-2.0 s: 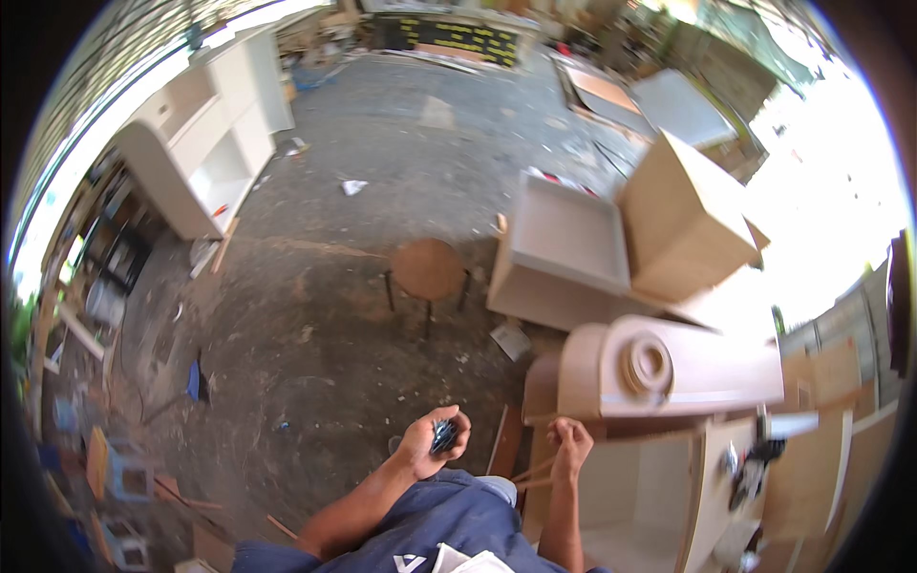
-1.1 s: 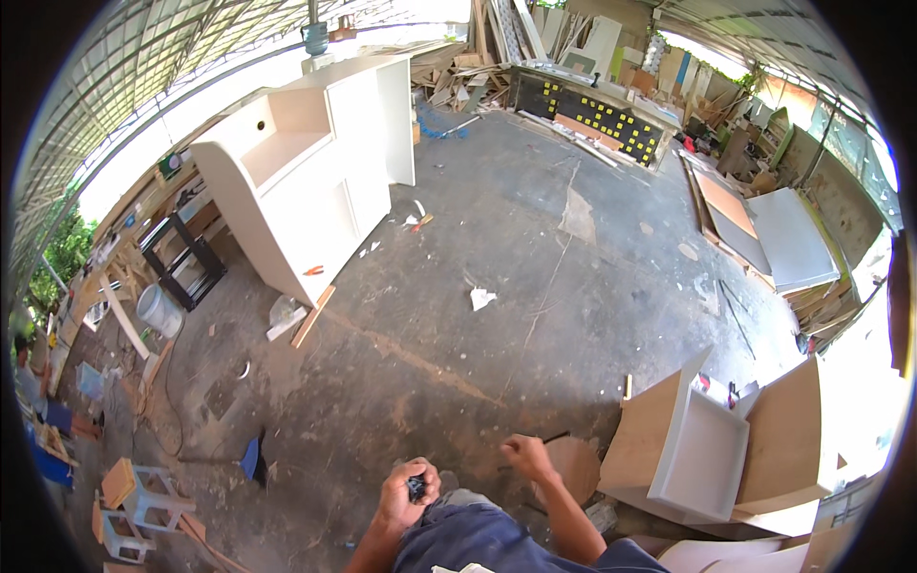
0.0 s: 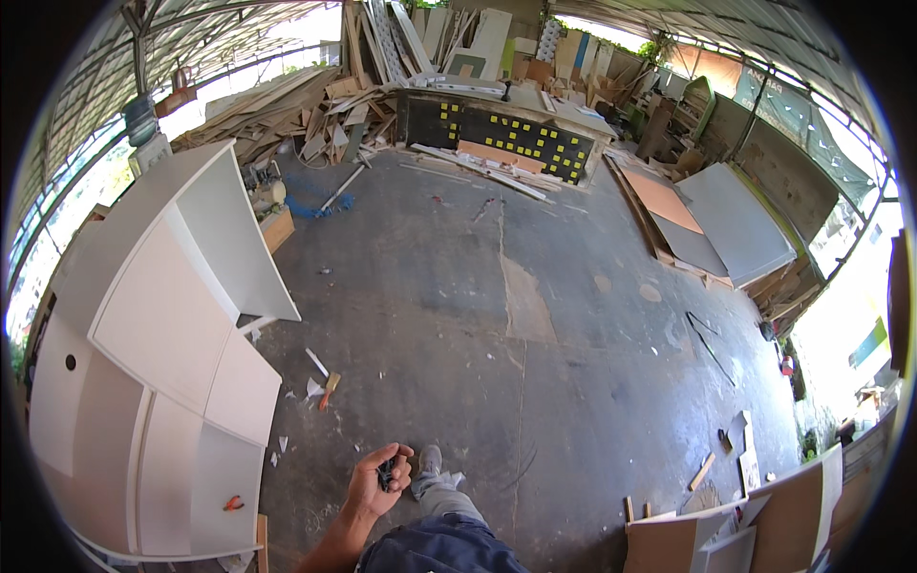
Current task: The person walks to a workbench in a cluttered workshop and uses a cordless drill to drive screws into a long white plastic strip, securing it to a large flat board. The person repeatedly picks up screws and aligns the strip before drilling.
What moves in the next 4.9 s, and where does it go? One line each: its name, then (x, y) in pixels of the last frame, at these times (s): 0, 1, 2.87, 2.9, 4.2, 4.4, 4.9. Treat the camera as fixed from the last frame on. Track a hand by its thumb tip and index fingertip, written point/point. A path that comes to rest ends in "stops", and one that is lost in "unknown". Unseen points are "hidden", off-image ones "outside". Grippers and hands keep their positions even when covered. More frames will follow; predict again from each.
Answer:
handful of screws: (385, 474) (425, 151) (452, 88) (449, 88) (427, 101) stops
left hand: (389, 445)/(408, 454) (423, 157)/(432, 163) (447, 93)/(449, 94) (446, 93)/(449, 93) (420, 103)/(422, 105) stops
right hand: outside (508, 360)/(509, 364) (496, 132)/(497, 135) (494, 127)/(495, 130) (491, 110)/(492, 110) stops

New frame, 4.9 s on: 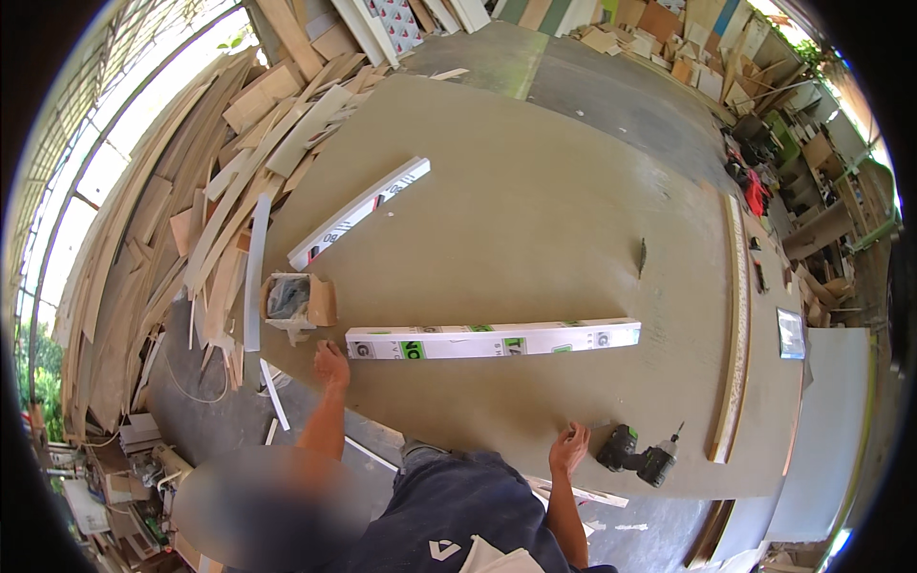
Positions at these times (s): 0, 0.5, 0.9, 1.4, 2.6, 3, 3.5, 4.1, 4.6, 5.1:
cordless drill: (638, 456) (638, 456) (638, 456) (634, 456) (555, 483) (552, 481) (561, 490) (576, 504) (599, 532) (609, 550)
long white strip with green labels: (494, 341) (494, 341) (494, 341) (494, 341) (494, 341) (494, 341) (494, 341) (496, 339) (520, 357) (475, 380)
single screw: hidden hidden hidden hidden (511, 419) (516, 416) (519, 406) (555, 430) (589, 458) (586, 490)
left hand: (332, 342)/(329, 345) (331, 345)/(330, 344) (296, 361)/(303, 358) (353, 394)/(353, 396) (506, 404)/(508, 409) (511, 410)/(512, 408) (490, 407)/(492, 379) (426, 358)/(432, 325) (437, 338)/(452, 319) (408, 320)/(422, 313)
right hand: (571, 432)/(573, 425) (594, 478)/(595, 475) (612, 470)/(634, 468) (626, 452)/(637, 452) (523, 485)/(534, 462) (520, 483)/(531, 459) (528, 486)/(536, 475) (542, 496)/(552, 492) (559, 521)/(574, 517) (566, 544)/(579, 537)

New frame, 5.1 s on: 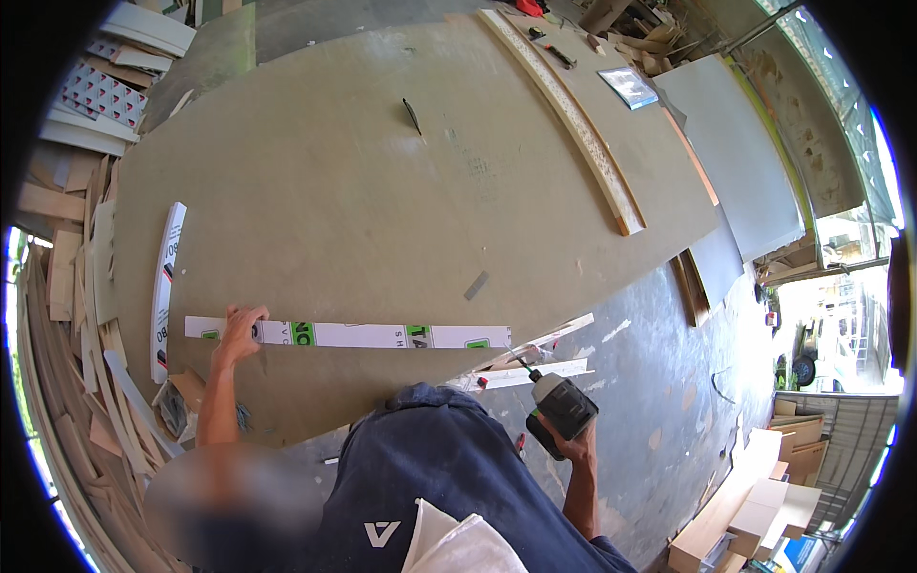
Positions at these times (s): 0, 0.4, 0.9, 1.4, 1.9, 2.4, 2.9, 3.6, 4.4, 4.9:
cordless drill: (562, 413) (549, 400) (552, 378) (551, 362) (549, 355) (549, 351) stops
single screw: (513, 354) (497, 352) (490, 348) (491, 344) (490, 342) (491, 342) (490, 342) (492, 342) hidden hidden
left hand: (258, 337)/(261, 322) (303, 353)/(304, 326) (484, 357)/(491, 330) (492, 352)/(493, 338) (493, 351)/(495, 339) (494, 347)/(495, 340) (494, 345)/(493, 340) (495, 347)/(497, 340) (480, 343)/(486, 322) (482, 345)/(485, 329)
right hand: (538, 416)/(546, 399) (531, 408)/(537, 391) (537, 391)/(543, 371) (538, 375)/(546, 362) (540, 372)/(551, 357) (542, 365)/(550, 351) stops

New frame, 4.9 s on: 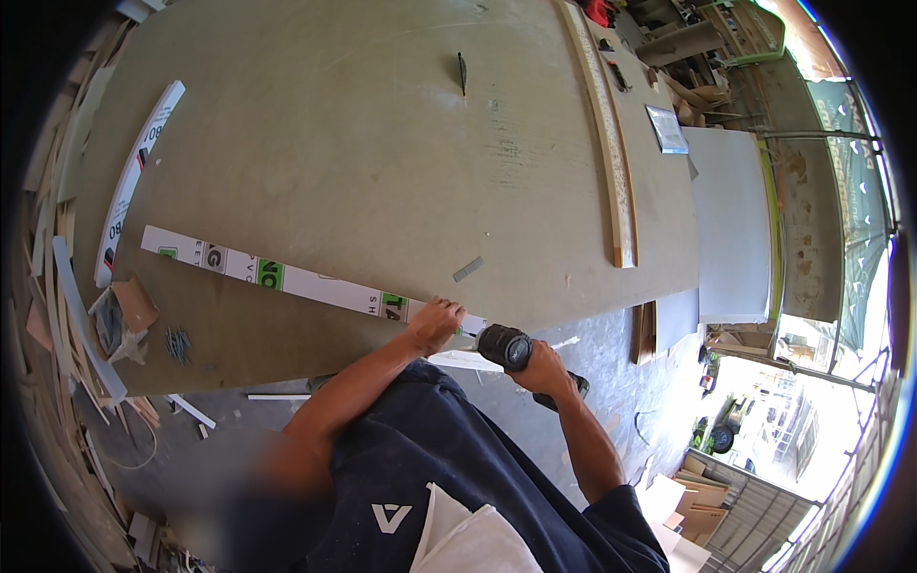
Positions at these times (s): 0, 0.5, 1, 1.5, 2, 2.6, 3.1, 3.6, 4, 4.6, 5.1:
cordless drill: (517, 355) (516, 355) (515, 355) (514, 354) (515, 354) (537, 371) (471, 370) (435, 402) (444, 408) (443, 404) (451, 350)
single screw: hidden hidden hidden hidden hidden hidden hidden (326, 345) (376, 363) (377, 360) (369, 313)
left hand: (450, 331)/(458, 315) (451, 324)/(459, 316) (450, 327)/(459, 316) (448, 335)/(460, 316) (459, 327)/(475, 317) (378, 316)/(388, 286) (217, 373)/(215, 361) (318, 352)/(324, 342) (376, 365)/(385, 365) (370, 359)/(378, 358) (392, 325)/(396, 325)
right hand: (510, 368)/(515, 355) (511, 366)/(516, 355) (508, 367)/(515, 356) (508, 368)/(515, 356) (512, 366)/(519, 357) (520, 379)/(528, 362) (458, 392)/(459, 375) (431, 425)/(423, 386) (437, 429)/(432, 392) (435, 425)/(433, 391) (441, 370)/(455, 349)

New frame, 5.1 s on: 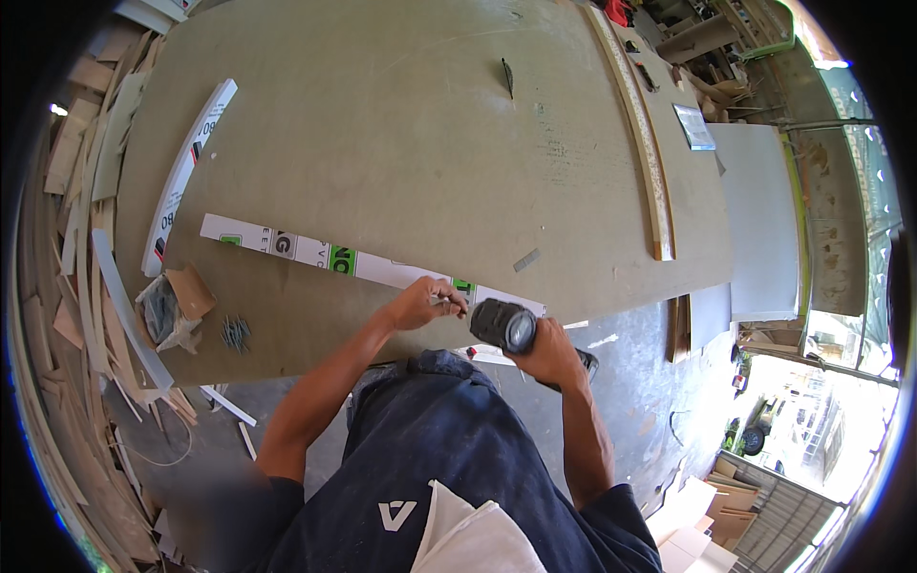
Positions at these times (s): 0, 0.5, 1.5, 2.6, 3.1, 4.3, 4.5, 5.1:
cordless drill: (516, 332) (512, 303) (511, 298) (513, 316) stops
single screw: (437, 299) (447, 280) (452, 277) (454, 299) (455, 301) hidden hidden hidden
left hand: (459, 311)/(462, 311) (460, 291)/(467, 294) (460, 288)/(474, 281) (461, 305)/(467, 299) (462, 305)/(466, 302) (441, 305)/(446, 280) stops
right hand: (508, 352)/(519, 332) (504, 322)/(518, 311) (505, 315)/(520, 304) (509, 332)/(517, 320) stops

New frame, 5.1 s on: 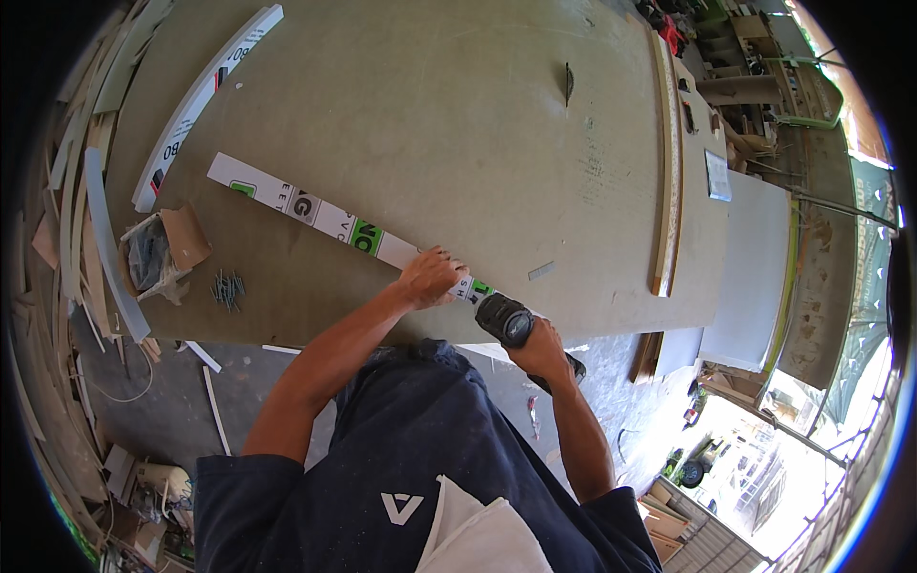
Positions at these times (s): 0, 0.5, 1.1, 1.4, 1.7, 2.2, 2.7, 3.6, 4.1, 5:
cordless drill: (516, 328) (517, 324) (514, 326) (527, 352) (528, 382) (516, 388) (515, 379) (508, 363) (507, 367) (499, 372)
long white strip with green labels: (384, 246) (386, 245) (388, 243) (386, 242) (388, 243) (441, 260) (469, 278) (460, 275) stops
left hand: (449, 296)/(460, 274) (448, 295)/(460, 275) (466, 301)/(461, 274) (471, 294)/(459, 270) (427, 284)/(424, 246) (413, 272)/(411, 234) (422, 285)/(421, 237) (233, 302)/(228, 298) (244, 303)/(236, 296) (198, 290)/(196, 290)
right hand: (508, 343)/(516, 329) (510, 339)/(520, 327) (508, 342)/(520, 331) (516, 368)/(529, 354) (515, 393)/(523, 380) (506, 403)/(514, 389) (509, 391)/(518, 368) (500, 377)/(508, 358) (500, 386)/(505, 360) (493, 387)/(498, 361)

